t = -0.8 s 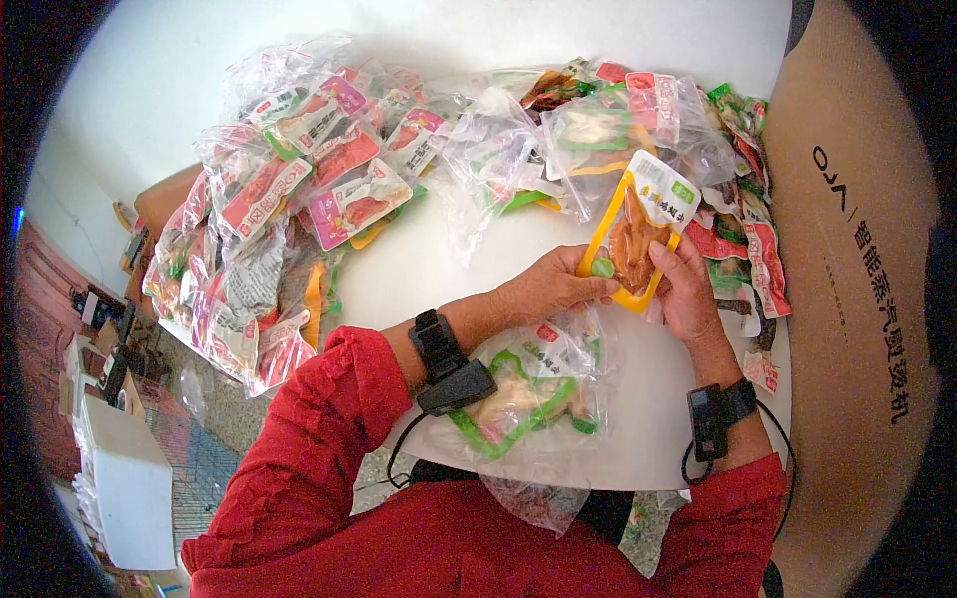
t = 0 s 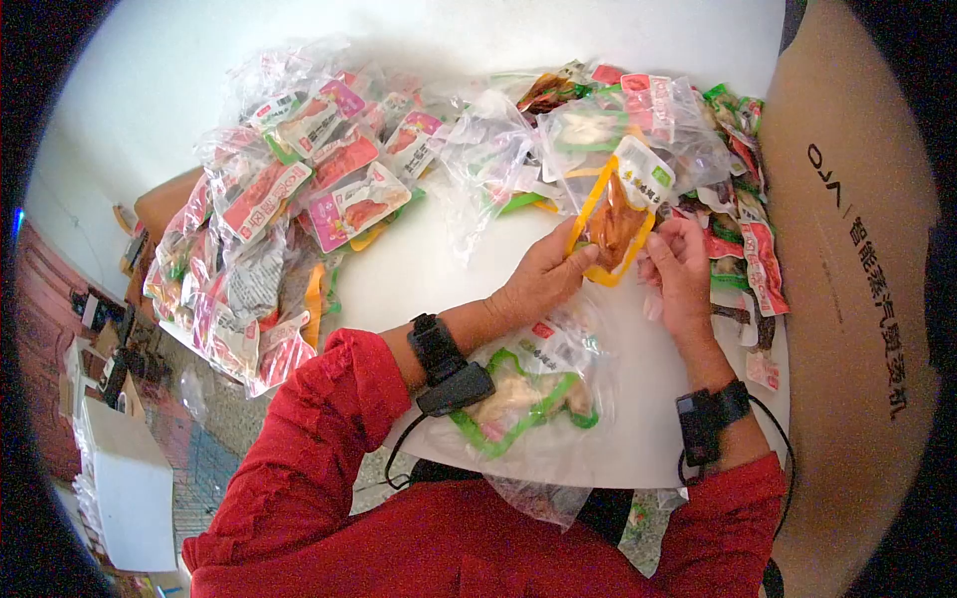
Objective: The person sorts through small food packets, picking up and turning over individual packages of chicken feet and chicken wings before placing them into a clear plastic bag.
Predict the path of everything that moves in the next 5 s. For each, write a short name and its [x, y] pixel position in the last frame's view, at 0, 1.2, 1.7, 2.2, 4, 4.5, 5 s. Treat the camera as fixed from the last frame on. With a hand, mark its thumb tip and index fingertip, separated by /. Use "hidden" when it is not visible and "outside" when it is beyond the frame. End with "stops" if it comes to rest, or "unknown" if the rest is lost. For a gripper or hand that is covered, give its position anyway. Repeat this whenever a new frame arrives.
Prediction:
yellow chicken wing packet: [621, 212] [635, 243] [633, 248] [634, 248] [633, 250] [635, 250] [616, 276]
left hand: [597, 251]/[601, 226] [599, 255]/[603, 264] [601, 261]/[607, 264] [606, 268]/[612, 264] [607, 273]/[611, 267] [606, 269]/[609, 266] [595, 244]/[612, 244]
right hand: [654, 235]/[654, 226] [663, 234]/[643, 224] [658, 237]/[641, 233] [658, 237]/[641, 231] [660, 237]/[644, 227] [659, 239]/[644, 229] [646, 247]/[630, 253]

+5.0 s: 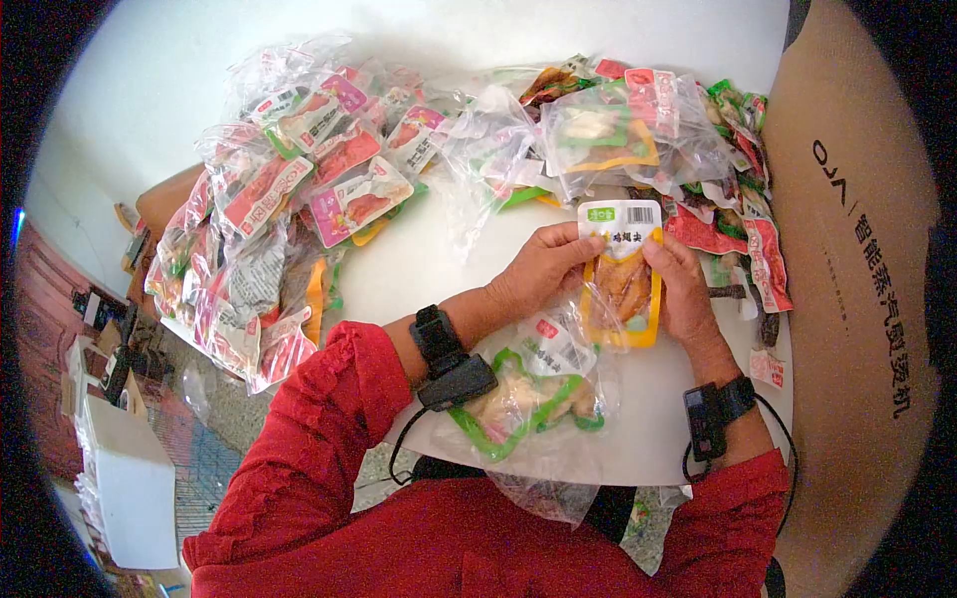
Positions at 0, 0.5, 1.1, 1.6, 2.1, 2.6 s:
right hand: [651, 242]/[635, 249] [649, 244]/[634, 249] [644, 254]/[631, 245] [661, 242]/[639, 234] stops

